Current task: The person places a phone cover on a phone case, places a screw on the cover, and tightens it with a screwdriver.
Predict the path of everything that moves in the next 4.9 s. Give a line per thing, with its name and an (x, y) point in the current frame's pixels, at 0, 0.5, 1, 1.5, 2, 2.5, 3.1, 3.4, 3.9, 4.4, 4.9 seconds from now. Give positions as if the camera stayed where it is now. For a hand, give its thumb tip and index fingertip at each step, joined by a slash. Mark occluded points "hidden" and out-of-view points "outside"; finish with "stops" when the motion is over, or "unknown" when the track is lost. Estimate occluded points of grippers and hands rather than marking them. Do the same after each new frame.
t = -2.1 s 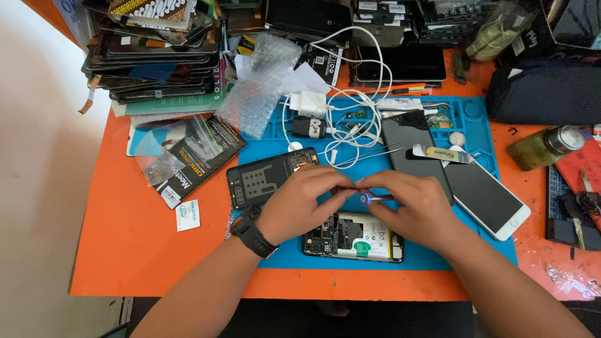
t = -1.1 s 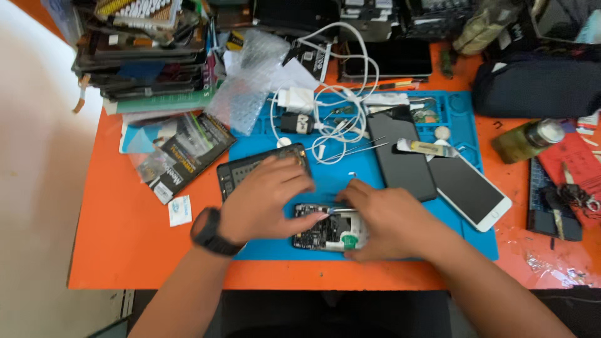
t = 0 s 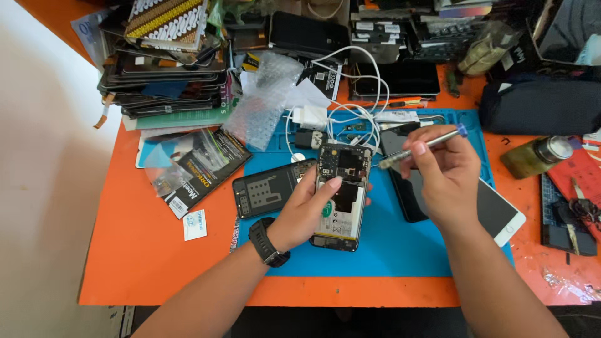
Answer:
opened phone body with exposed battery: (340, 197) (305, 170) (313, 177) (318, 182) (325, 191) (343, 197) (346, 250) stops
blue phone back cover: (272, 189) (272, 189) (272, 189) (272, 189) (272, 189) (272, 189) (272, 189) (272, 189) (286, 185) (280, 150) (316, 169)
silver screwdriver with blue cap: (423, 146) (367, 183) (370, 183) (370, 174) (387, 158) (389, 166) (384, 161) (369, 182) (361, 184) (365, 180) (365, 180)
left hand: (351, 185)/(350, 157) (301, 157)/(293, 128) (309, 166)/(301, 135) (325, 172)/(317, 140) (338, 195)/(335, 161) (338, 240)/(339, 171) (336, 276)/(352, 230) (339, 292)/(353, 233) (287, 213)/(283, 168) (286, 186)/(257, 139) (326, 187)/(321, 155)
right hand: (416, 141)/(417, 140) (361, 204)/(355, 188) (372, 193)/(369, 186) (368, 186)/(360, 183) (375, 168)/(365, 150) (380, 181)/(372, 175) (382, 172)/(379, 163) (369, 191)/(360, 185) (354, 194)/(351, 183) (320, 203)/(323, 199) (351, 184)/(348, 172)

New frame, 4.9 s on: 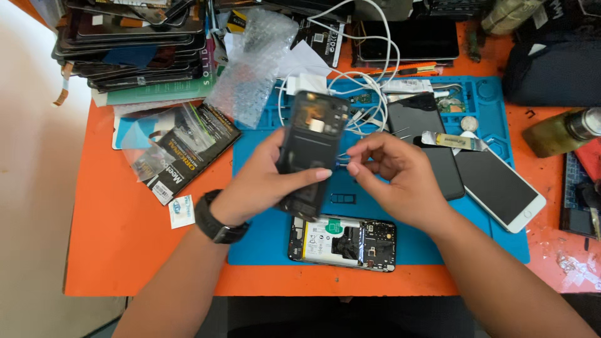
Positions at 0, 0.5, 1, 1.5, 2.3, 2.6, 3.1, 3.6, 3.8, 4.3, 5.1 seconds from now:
blue phone back cover: (312, 155) (304, 164) (303, 169) (317, 175) (318, 177) (322, 176) (321, 178) (317, 176) (316, 178) (315, 176) (308, 171)
left hand: (324, 173)/(320, 134) (333, 185)/(328, 140) (337, 188)/(332, 143) (338, 194)/(329, 140) (338, 198)/(334, 147) (336, 198)/(334, 148) (330, 192)/(330, 146) (341, 202)/(342, 151) (349, 206)/(351, 153) (340, 200)/(353, 156) (327, 167)/(331, 153)
right hand: (353, 168)/(350, 154) (343, 171)/(345, 166) (350, 164)/(350, 158) (354, 158)/(350, 156) (352, 161)/(344, 159) (350, 160)/(344, 159) (350, 158)/(347, 159) (352, 160)/(347, 162) (350, 161)/(346, 160) (354, 161)/(352, 167) (350, 159)/(347, 160)

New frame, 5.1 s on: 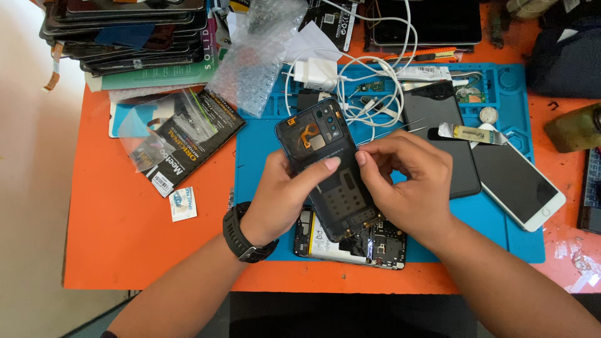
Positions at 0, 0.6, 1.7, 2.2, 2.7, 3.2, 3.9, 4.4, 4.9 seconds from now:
blue phone back cover: (328, 169) (318, 167) (313, 166) (315, 167) (307, 177) (317, 171) (326, 166) (333, 154) (323, 160)
left hand: (338, 159)/(342, 143) (340, 157)/(334, 132) (340, 157)/(329, 136) (341, 158)/(332, 142) (346, 192)/(348, 166) (343, 167)/(337, 139) (341, 164)/(281, 111) (339, 159)/(330, 152) (343, 159)/(348, 147)
right hand: (362, 150)/(359, 151) (356, 159)/(353, 154) (352, 162)/(353, 160) (357, 166)/(359, 143) (362, 201)/(365, 199) (360, 164)/(354, 164) (356, 161)/(356, 151) (362, 156)/(365, 141) (357, 166)/(356, 147)

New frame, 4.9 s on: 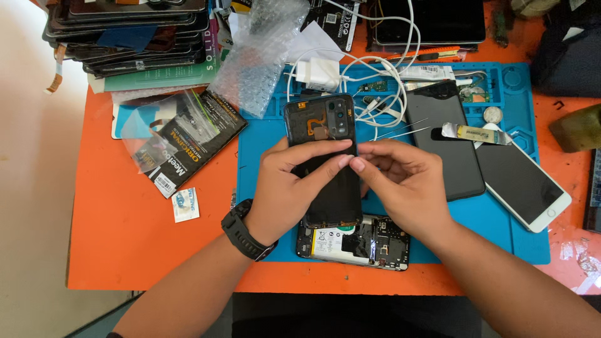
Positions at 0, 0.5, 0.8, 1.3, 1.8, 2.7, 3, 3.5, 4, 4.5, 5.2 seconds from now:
blue phone back cover: (324, 161) (323, 167) (324, 170) (319, 165) (322, 168) (327, 176) (322, 170) (317, 165) stops
left hand: (344, 160)/(349, 147) (347, 163)/(352, 151) (350, 167)/(356, 157) (346, 165)/(350, 155) (351, 168)/(354, 157) (354, 174)/(358, 162) (349, 170)/(353, 157) (345, 165)/(347, 153) (344, 164)/(347, 153) (347, 168)/(348, 156) (347, 171)/(349, 158)
right hand: (358, 167)/(357, 147) (361, 167)/(354, 155) (365, 162)/(357, 159) (367, 166)/(359, 163) (362, 166)/(360, 172) (366, 168)/(365, 172) (361, 172)/(359, 165) (356, 174)/(355, 149) (354, 175)/(359, 166) (357, 180)/(363, 160) (360, 183)/(364, 166)

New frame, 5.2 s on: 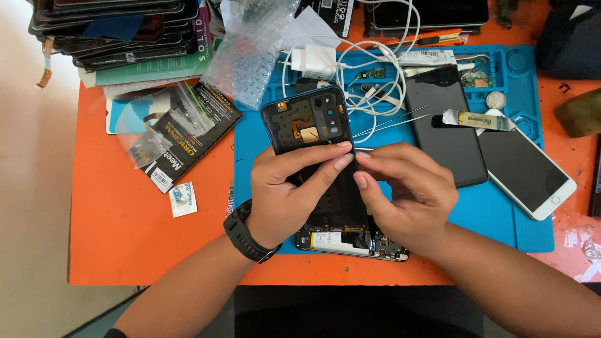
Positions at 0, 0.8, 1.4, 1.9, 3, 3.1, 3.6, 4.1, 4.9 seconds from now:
opened phone body with exposed battery: (351, 241) (351, 241) (351, 241) (351, 241) (351, 241) (351, 241) (351, 241) (351, 241) (350, 206)
blue phone back cover: (315, 160) (313, 158) (303, 142) (324, 116) (314, 129) (308, 123) (277, 111) (277, 103) (329, 176)
left hand: (345, 162)/(346, 149) (342, 160)/(343, 147) (327, 138)/(329, 126) (329, 153)/(280, 122) (287, 160)/(349, 114) (276, 147)/(332, 107) (238, 120)/(307, 94) (253, 126)/(285, 77) (326, 211)/(339, 159)
right hand: (359, 174)/(363, 156) (357, 174)/(358, 158) (336, 184)/(346, 132) (358, 157)/(366, 143) (345, 176)/(340, 157) (350, 171)/(343, 147) (373, 143)/(372, 142) (385, 274)/(377, 194) (383, 206)/(382, 188)

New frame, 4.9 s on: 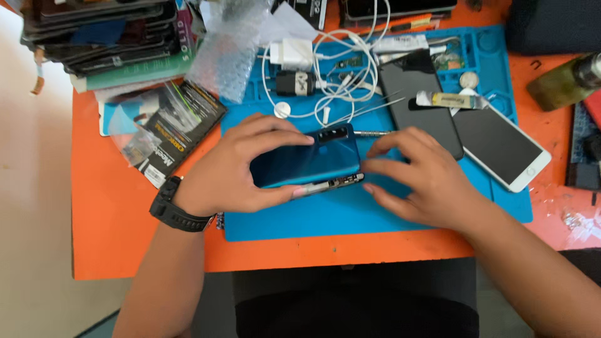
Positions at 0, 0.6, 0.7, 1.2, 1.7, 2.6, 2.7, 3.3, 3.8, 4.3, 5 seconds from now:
opened phone body with exposed battery: (324, 185) (336, 190) (336, 190) hidden hidden hidden hidden hidden hidden hidden hidden
blue phone back cover: (305, 160) (320, 170) (320, 170) (324, 171) (322, 172) (322, 171) (322, 170) (322, 170) (322, 170) (321, 170) (313, 189)
silver screwdriver with blue cap: (374, 133) (374, 133) (374, 133) (374, 133) (374, 133) (374, 133) (374, 133) (374, 133) (374, 133) (374, 133) (335, 130)
left hand: (304, 193)/(314, 144) (324, 201)/(323, 153) (324, 201)/(323, 153) (328, 202)/(326, 155) (326, 203)/(324, 157) (326, 200)/(324, 155) (327, 200)/(325, 155) (326, 200)/(324, 155) (326, 199)/(324, 154) (326, 199)/(324, 154) (305, 216)/(317, 171)
right hand: (363, 187)/(360, 170) (369, 190)/(360, 180) (370, 192)/(357, 181) (369, 193)/(358, 183) (366, 204)/(352, 186) (364, 201)/(351, 188) (364, 201)/(352, 187) (369, 203)/(352, 186) (362, 201)/(351, 188) (363, 193)/(356, 192) (348, 151)/(344, 136)

